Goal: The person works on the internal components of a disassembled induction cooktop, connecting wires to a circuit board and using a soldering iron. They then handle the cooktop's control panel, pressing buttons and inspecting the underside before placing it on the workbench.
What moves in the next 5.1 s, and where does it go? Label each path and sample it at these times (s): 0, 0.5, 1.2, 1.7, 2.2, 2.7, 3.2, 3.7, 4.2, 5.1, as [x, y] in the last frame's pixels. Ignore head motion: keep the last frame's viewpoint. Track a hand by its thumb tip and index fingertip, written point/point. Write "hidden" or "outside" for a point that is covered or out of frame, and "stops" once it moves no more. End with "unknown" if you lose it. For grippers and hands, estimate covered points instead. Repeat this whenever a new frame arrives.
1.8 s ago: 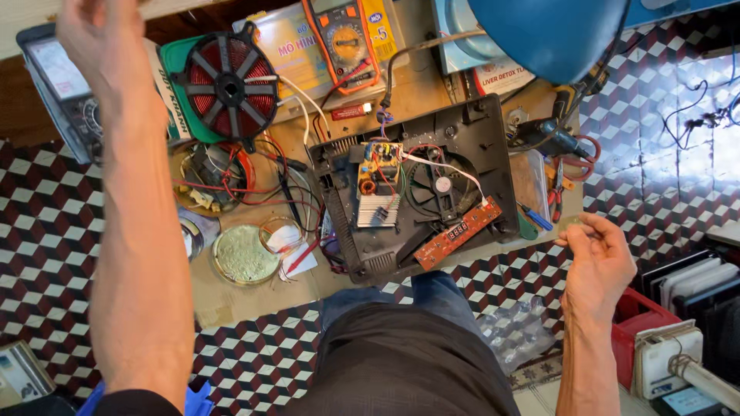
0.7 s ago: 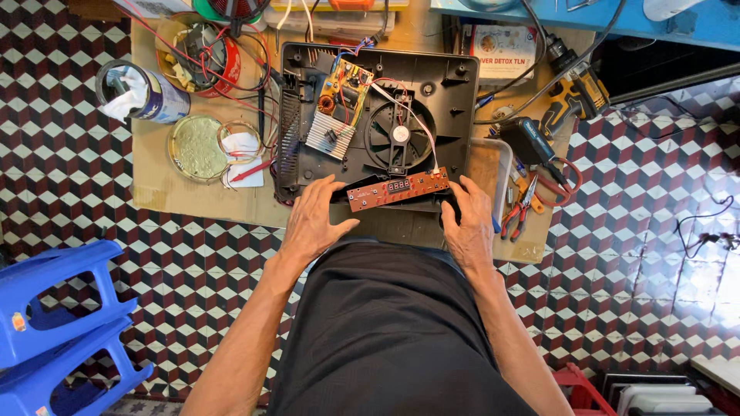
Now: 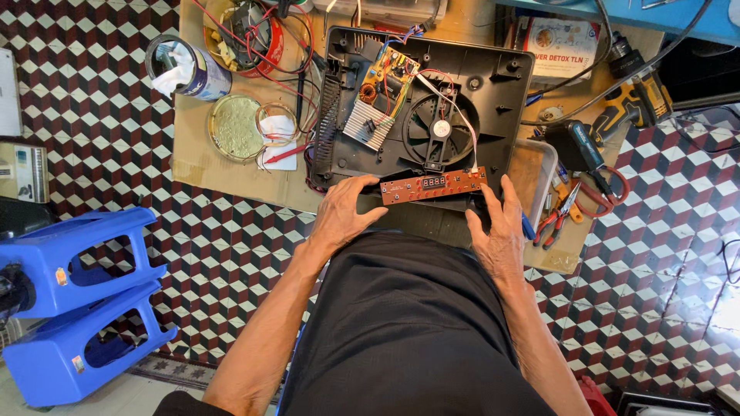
left hand: [383, 212]/[374, 179] [394, 212]/[386, 174] [398, 207]/[399, 173] [399, 202]/[404, 177] stops

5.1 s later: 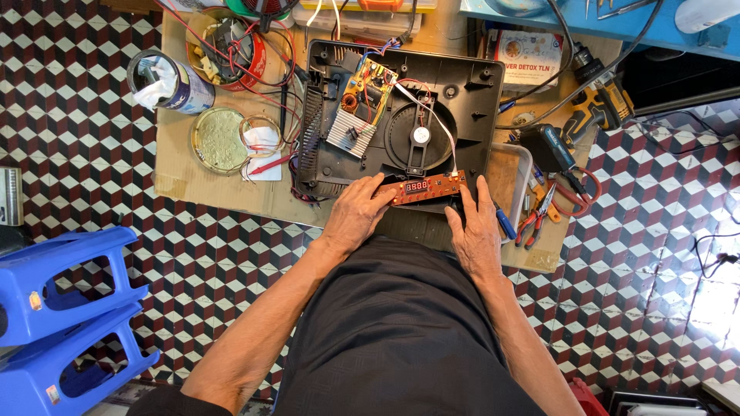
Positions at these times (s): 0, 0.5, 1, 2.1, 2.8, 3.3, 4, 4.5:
left hand: [385, 208]/[391, 189] [384, 208]/[391, 189] [386, 207]/[390, 187] [385, 208]/[381, 172] stops

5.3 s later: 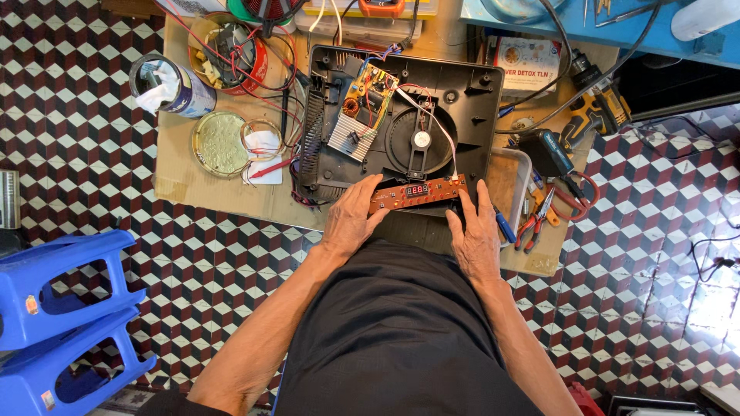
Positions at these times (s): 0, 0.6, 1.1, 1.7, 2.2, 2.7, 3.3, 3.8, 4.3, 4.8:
left hand: [385, 212]/[377, 176] [385, 211]/[377, 174] [385, 210]/[377, 173] [385, 208]/[377, 171] [385, 208]/[377, 171] [383, 209]/[376, 173] [375, 213]/[360, 174] [374, 222]/[358, 189] stops
right hand: [448, 215]/[462, 190] [449, 214]/[464, 189] [448, 214]/[464, 188] [448, 212]/[464, 186] [448, 210]/[464, 186] [457, 206]/[473, 184] [461, 204]/[470, 181] [471, 204]/[477, 183] [475, 203]/[475, 183] [477, 205]/[472, 183]

